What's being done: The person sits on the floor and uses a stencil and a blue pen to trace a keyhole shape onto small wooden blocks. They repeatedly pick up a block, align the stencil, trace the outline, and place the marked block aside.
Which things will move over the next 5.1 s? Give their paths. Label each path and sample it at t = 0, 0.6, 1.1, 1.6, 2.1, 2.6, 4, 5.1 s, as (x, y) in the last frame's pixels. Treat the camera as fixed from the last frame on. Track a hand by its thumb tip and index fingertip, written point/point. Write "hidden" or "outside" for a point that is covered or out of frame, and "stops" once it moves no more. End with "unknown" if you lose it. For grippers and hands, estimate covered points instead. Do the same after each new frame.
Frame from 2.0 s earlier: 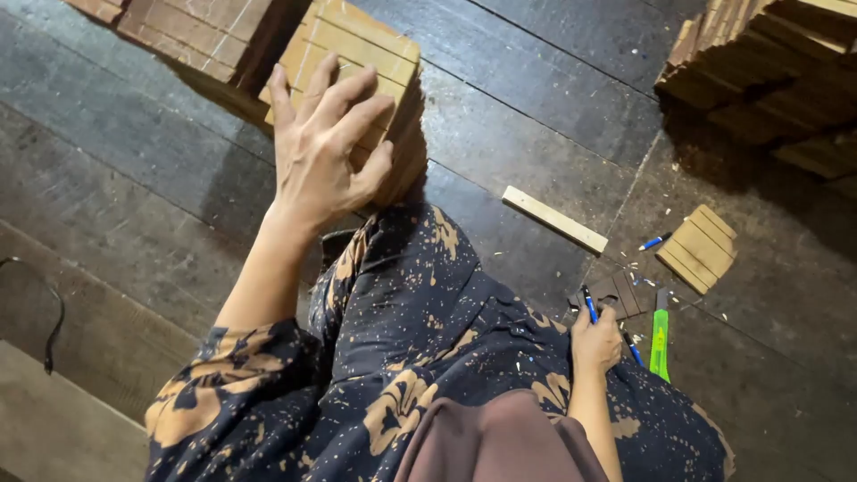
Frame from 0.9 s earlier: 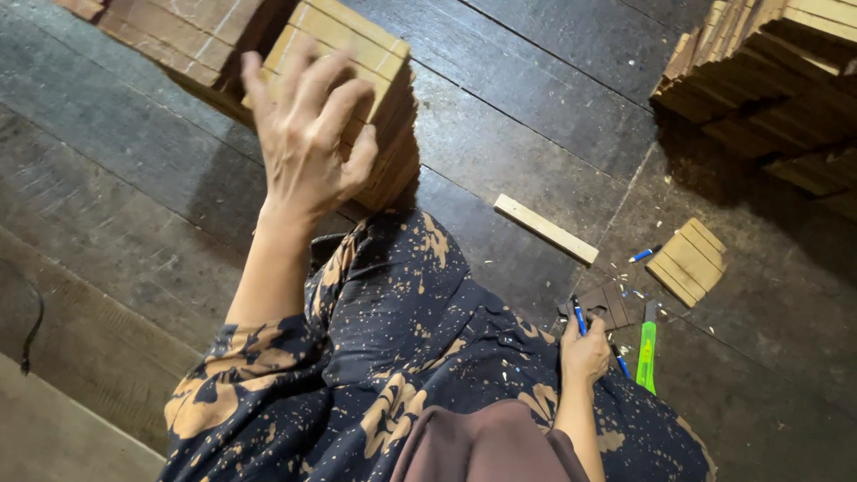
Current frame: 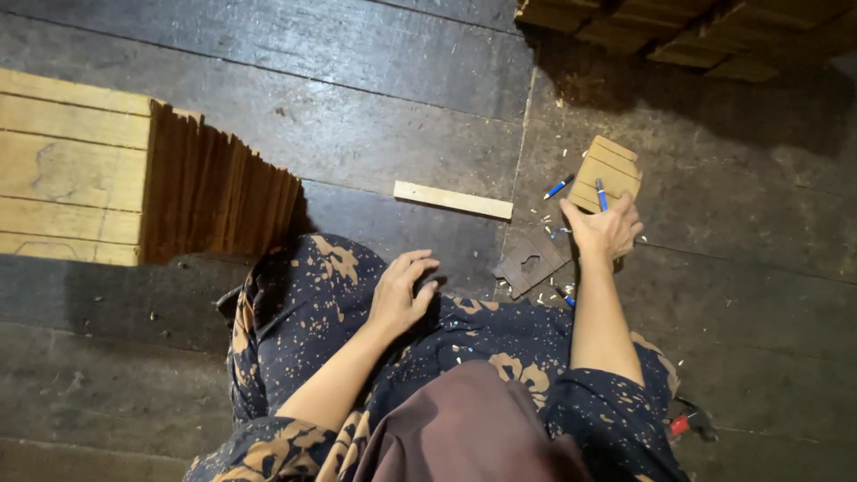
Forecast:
grooved light wooden block: (607, 175) (444, 306) (456, 263) (459, 258) (465, 252) (462, 247) (460, 246) (478, 227)
blue pen with black end: (603, 197) (504, 325) (522, 285) (517, 268) (515, 261) (525, 255) (558, 275) (558, 266)
left hand: (434, 285)/(437, 265) (401, 230)/(450, 256) (426, 265)/(431, 234) (438, 286)/(430, 244) (438, 287)/(429, 238) (437, 283)/(432, 239) (471, 276)/(484, 259) (468, 228)/(464, 214)
right hand: (561, 203)/(628, 194) (477, 381)/(471, 289) (487, 285)/(498, 261) (487, 273)/(498, 258) (487, 266)/(499, 247) (501, 266)/(527, 252) (515, 269)/(558, 258) (520, 281)/(564, 263)

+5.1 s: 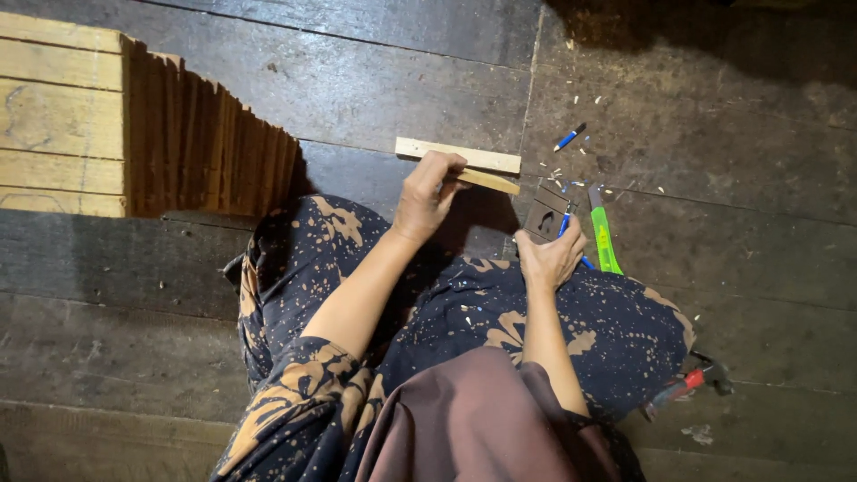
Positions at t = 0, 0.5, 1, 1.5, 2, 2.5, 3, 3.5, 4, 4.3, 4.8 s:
grooved light wooden block: (479, 179) (467, 204) stops
dark brown keyhole stencil: (546, 218) (546, 216) (545, 217) (545, 218) (497, 220) (474, 209) stops
blue pen with black end: (565, 221) (563, 220) (559, 221) (557, 223) (519, 224) (508, 230) (494, 231) (496, 230) (495, 229) (495, 228) (499, 222)
left hand: (469, 181)/(464, 166) (459, 222)/(455, 225) (451, 249)/(456, 220) (446, 251)/(452, 213) (445, 283)/(443, 271) (457, 256)/(445, 204) (450, 252)/(451, 205) (440, 250)/(439, 196) (440, 247)/(441, 211) (447, 247)/(444, 209) (451, 227)/(430, 183)
right hand: (525, 238)/(571, 218) (523, 238)/(568, 217) (523, 239)/(566, 216) (521, 241)/(565, 216) (478, 250)/(519, 216) (476, 243)/(507, 222) (470, 242)/(496, 218) (471, 240)/(496, 217) (472, 240)/(497, 218) (472, 240)/(497, 217) (477, 232)/(501, 212)

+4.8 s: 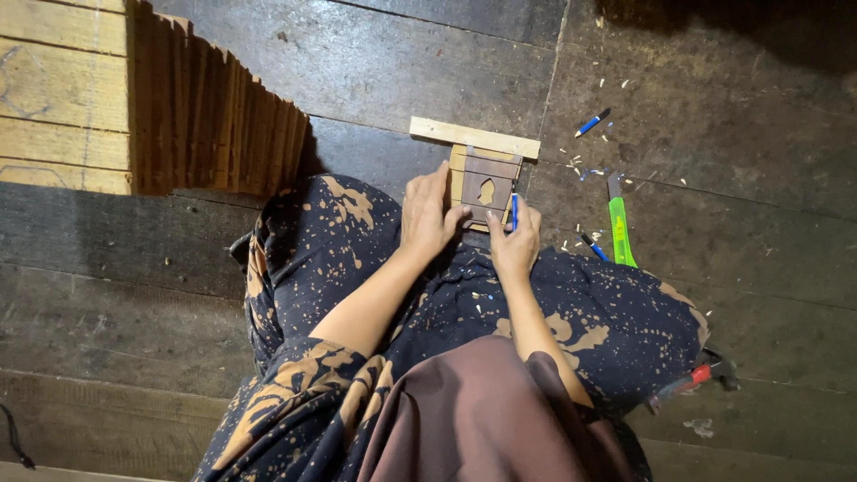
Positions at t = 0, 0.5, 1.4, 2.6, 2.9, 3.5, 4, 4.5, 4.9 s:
grooved light wooden block: (482, 189) (504, 204) (500, 211) (487, 213) (481, 212) (474, 205) (478, 202) (493, 196) (491, 205)
dark brown keyhole stencil: (487, 190) (503, 216) hidden (514, 214) (509, 212) (548, 206) (549, 209) (550, 193) (550, 193)
blue pen with black end: (514, 208) (557, 208) (560, 225) (554, 219) (542, 212) (584, 230) (588, 230) (546, 217) (549, 219)
left hand: (465, 211)/(446, 165) (469, 207)/(464, 191) (475, 211)/(463, 214) (461, 195)/(456, 169) (456, 194)/(448, 171) (441, 186)/(433, 174) (446, 181)/(433, 151) (445, 188)/(449, 167) (449, 190)/(447, 184)
right hand: (491, 217)/(516, 197) (500, 225)/(536, 219) (523, 207)/(547, 223) (518, 213)/(537, 207) (518, 215)/(533, 204) (564, 208)/(567, 209) (562, 213)/(574, 213) (497, 219)/(515, 206) (500, 209)/(517, 206)

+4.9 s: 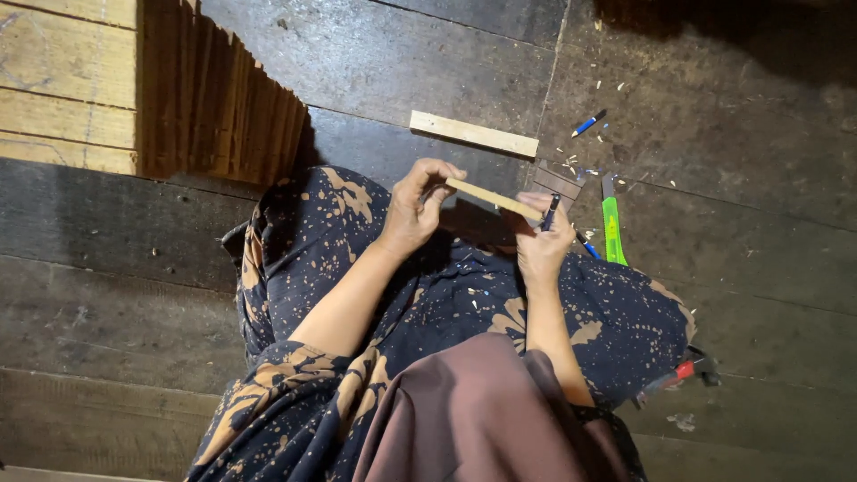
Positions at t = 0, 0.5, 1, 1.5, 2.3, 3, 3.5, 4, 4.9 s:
grooved light wooden block: (493, 199) (500, 190) (494, 186) (494, 184) (493, 195) (496, 200) (435, 207) stops
dark brown keyhole stencil: (552, 190) (552, 190) (552, 190) (552, 190) (552, 190) (552, 190) (552, 190) (545, 202) (399, 194)
blue pen with black end: (550, 214) (565, 216) (544, 223) (536, 237) (547, 216) (556, 224) (556, 213) (560, 204) (453, 218)
left hand: (452, 183)/(451, 177) (452, 185)/(456, 201) (449, 182)/(452, 200) (449, 180)/(451, 197) (456, 187)/(463, 193) (467, 188)/(470, 187) (409, 151)/(471, 144) (425, 148)/(472, 134) (429, 143)/(467, 124)
right hand: (501, 204)/(519, 201) (523, 192)/(543, 205) (521, 202)/(535, 209) (508, 214)/(529, 212) (514, 209)/(531, 211) (519, 206)/(535, 212) (521, 221)/(559, 212) (532, 224)/(577, 200) (419, 231)/(461, 190)

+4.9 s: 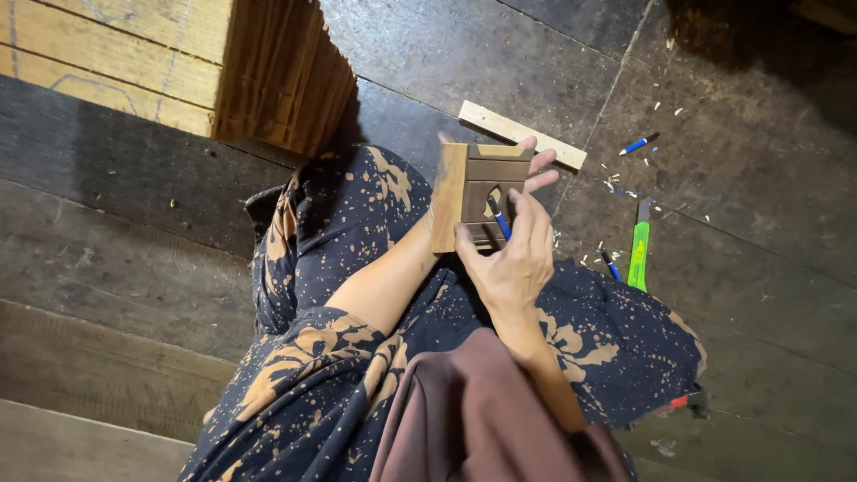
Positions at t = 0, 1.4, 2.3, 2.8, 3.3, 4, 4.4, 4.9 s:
grooved light wooden block: (477, 197) (480, 206) (528, 218) (536, 215) (516, 195) (515, 192) (521, 193) (525, 189)
dark brown keyhole stencil: (494, 199) (517, 188) (562, 244) (565, 230) (568, 217) (525, 192) (534, 191) (544, 187)
blue pen with black end: (499, 220) (509, 245) (519, 290) (527, 289) (585, 247) (544, 222) (537, 225) (537, 223)
left hand: (485, 137)/(529, 124) (446, 164)/(559, 160) (496, 179)/(500, 157) (502, 179)/(505, 155) (490, 169)/(493, 146) (478, 180)/(486, 156) (488, 195)/(495, 158) (471, 219)/(504, 154)
right hand: (461, 227)/(514, 193) (452, 245)/(513, 213) (569, 254)/(555, 226) (581, 254)/(569, 220) (527, 246)/(579, 228) (515, 232)/(548, 212) stops

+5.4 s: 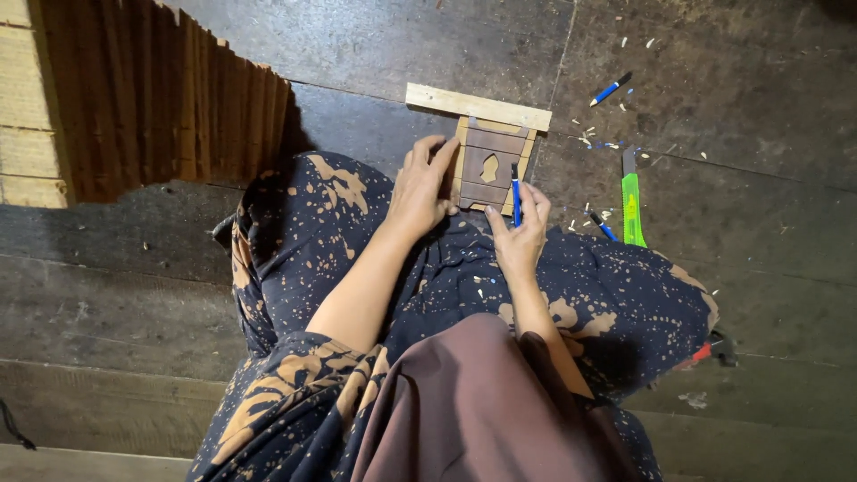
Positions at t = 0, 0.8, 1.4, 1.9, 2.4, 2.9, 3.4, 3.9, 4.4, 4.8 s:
blue pen with black end: (516, 195) (516, 196) (515, 195) (517, 195) (517, 196) (517, 195) (516, 195) (517, 196) (516, 197) (566, 205)
left hand: (452, 216)/(454, 141) (449, 212)/(462, 148) (450, 209)/(461, 154) (456, 206)/(463, 155) (453, 204)/(460, 151) (447, 188)/(451, 150) (448, 178)/(452, 151) (451, 216)/(459, 148) (448, 213)/(461, 151) (436, 168)/(442, 138)
right hand: (487, 210)/(517, 183) (490, 210)/(519, 182) (491, 209)/(519, 181) (492, 210)/(519, 182) (493, 210)/(521, 182) (493, 210)/(521, 183) (492, 210)/(521, 183) (491, 212)/(520, 184) (492, 211)/(520, 183) (541, 201)/(556, 186)

